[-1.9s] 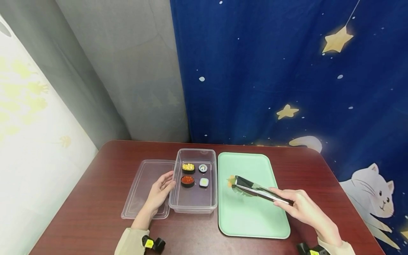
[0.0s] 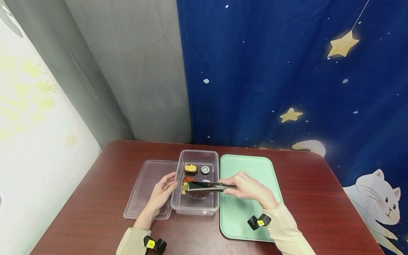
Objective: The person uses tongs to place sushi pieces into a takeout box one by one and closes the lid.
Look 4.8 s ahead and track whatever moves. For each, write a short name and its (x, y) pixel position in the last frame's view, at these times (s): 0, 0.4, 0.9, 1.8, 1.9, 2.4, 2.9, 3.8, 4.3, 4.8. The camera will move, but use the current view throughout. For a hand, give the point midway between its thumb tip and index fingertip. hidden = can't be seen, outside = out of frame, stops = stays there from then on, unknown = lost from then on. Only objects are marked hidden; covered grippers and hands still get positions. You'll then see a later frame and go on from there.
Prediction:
metal tongs: (214, 187) (212, 191) (211, 191) (214, 192) (215, 192) (224, 182) (248, 176) (291, 181) (299, 190) (300, 194)
right hand: (217, 189) (214, 192) (213, 194) (220, 194) (221, 194) (225, 185) (252, 180) (293, 187) (301, 192) (300, 192)

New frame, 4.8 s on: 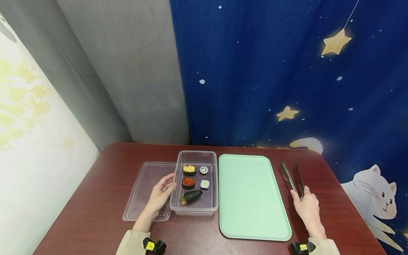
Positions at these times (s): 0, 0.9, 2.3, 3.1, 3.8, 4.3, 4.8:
clear plastic lid: (150, 191) (150, 191) (150, 191) (150, 191) (152, 192) (144, 196) (139, 198)
left hand: (172, 179) (171, 180) (129, 185) (123, 194) (126, 194) (116, 199) (109, 202)
right hand: (298, 189) (295, 188) (206, 159) (153, 185) (148, 197) stops

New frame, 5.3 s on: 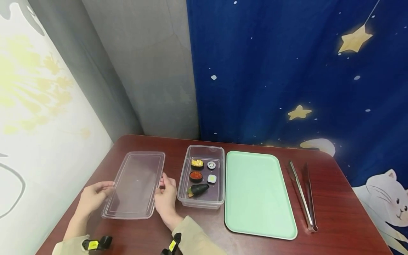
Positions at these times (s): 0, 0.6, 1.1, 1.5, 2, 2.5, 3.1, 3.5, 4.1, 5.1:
clear plastic lid: (136, 183) (128, 169) (122, 174) (131, 172) (147, 167) (165, 163) (188, 160) (200, 164) (202, 171) (202, 172)
left hand: (109, 186) (102, 179) (98, 172) (104, 168) (119, 165) (136, 161) (161, 156) (174, 160) (179, 165) (180, 152)
right hand: (157, 183) (150, 173) (152, 170) (156, 162) (168, 158) (185, 158) (208, 157) (219, 161) (220, 168) (220, 155)

